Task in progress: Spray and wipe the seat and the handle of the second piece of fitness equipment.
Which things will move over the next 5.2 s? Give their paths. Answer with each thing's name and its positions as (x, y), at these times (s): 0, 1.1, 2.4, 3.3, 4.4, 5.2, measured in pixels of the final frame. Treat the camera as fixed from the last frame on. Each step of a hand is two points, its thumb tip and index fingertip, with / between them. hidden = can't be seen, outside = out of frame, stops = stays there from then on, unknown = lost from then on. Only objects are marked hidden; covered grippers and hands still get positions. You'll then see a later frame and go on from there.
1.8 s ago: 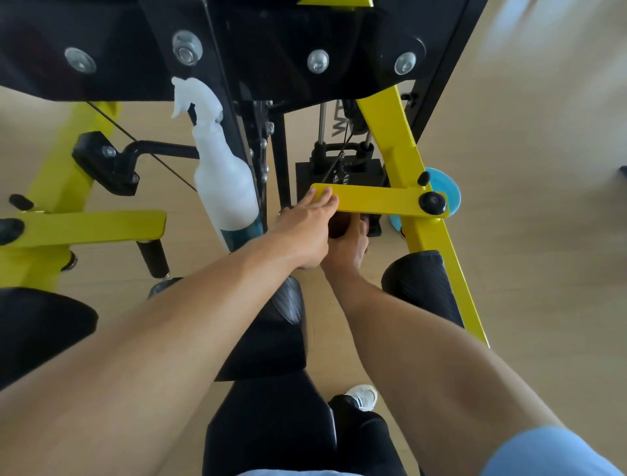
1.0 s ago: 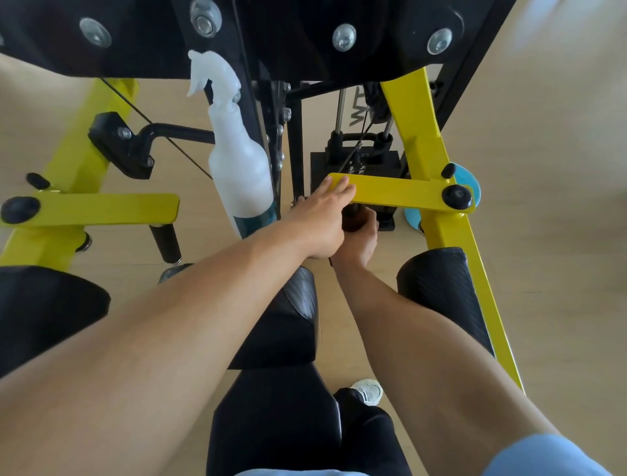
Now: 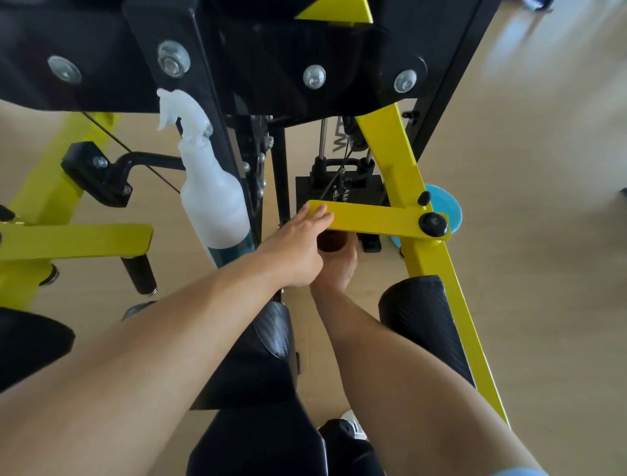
brown towel: (332, 240) (330, 243) (331, 239) (336, 239) (363, 221) (281, 248)
left hand: (303, 247)/(332, 202) (303, 246)/(331, 201) (300, 248)/(332, 203) (306, 247)/(333, 203) (307, 234)/(307, 200) (226, 196)/(172, 167)
right hand: (305, 234)/(331, 226) (306, 248)/(348, 237) (311, 230)/(327, 228) (314, 232)/(334, 227) (339, 255)/(337, 205) (285, 262)/(285, 197)

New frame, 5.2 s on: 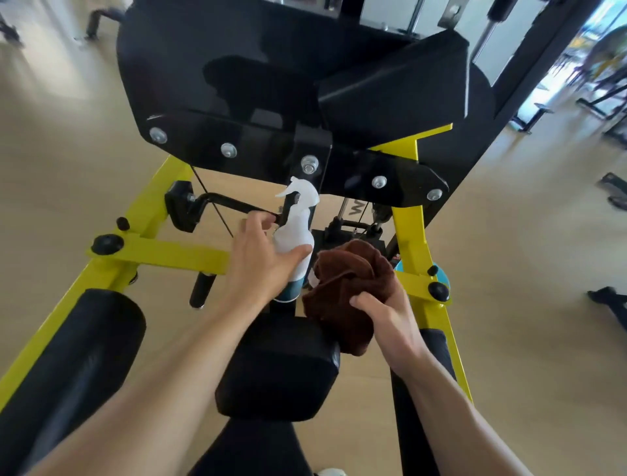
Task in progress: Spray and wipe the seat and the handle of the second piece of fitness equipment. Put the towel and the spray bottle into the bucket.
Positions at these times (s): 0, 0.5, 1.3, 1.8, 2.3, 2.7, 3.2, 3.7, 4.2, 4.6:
brown towel: (346, 290) (299, 318) (400, 363) outside outside (540, 404) (505, 316) (465, 294) (428, 296) (409, 301)
white spray bottle: (294, 240) (280, 226) (539, 213) outside outside (552, 375) (527, 303) (475, 281) (443, 289) (438, 297)
left hand: (309, 247)/(272, 220) (301, 240)/(266, 206) (608, 276)/(555, 166) outside outside/(625, 461) (558, 346)/(550, 356) (533, 285)/(521, 281) (476, 270)/(471, 269) (443, 282)/(441, 282) (437, 290)/(436, 290)
right hand: (349, 300)/(352, 256) (282, 369)/(276, 322) (469, 447)/(444, 397) outside outside (621, 385)/(621, 379) (565, 286)/(568, 282) (497, 257)/(498, 254) (450, 265)/(450, 264) (446, 285)/(442, 283)

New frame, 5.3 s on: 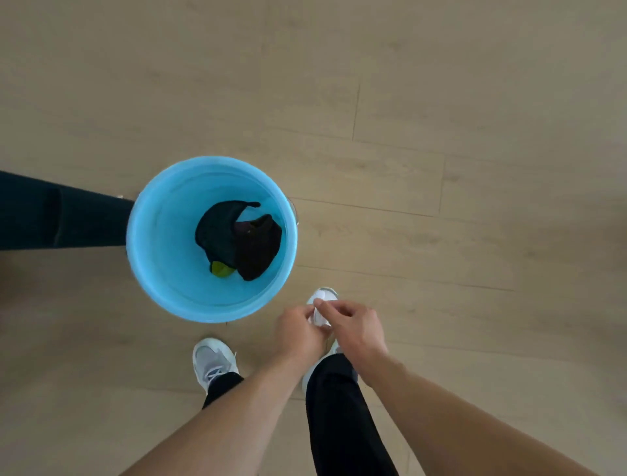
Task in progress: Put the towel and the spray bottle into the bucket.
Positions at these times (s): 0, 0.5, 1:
white spray bottle: (321, 309) (324, 280) (316, 273)
left hand: (331, 321)/(333, 319) (316, 323)/(303, 287) (292, 328)/(282, 302)
right hand: (315, 301)/(316, 314) (328, 283)/(327, 301) (322, 275)/(326, 276)

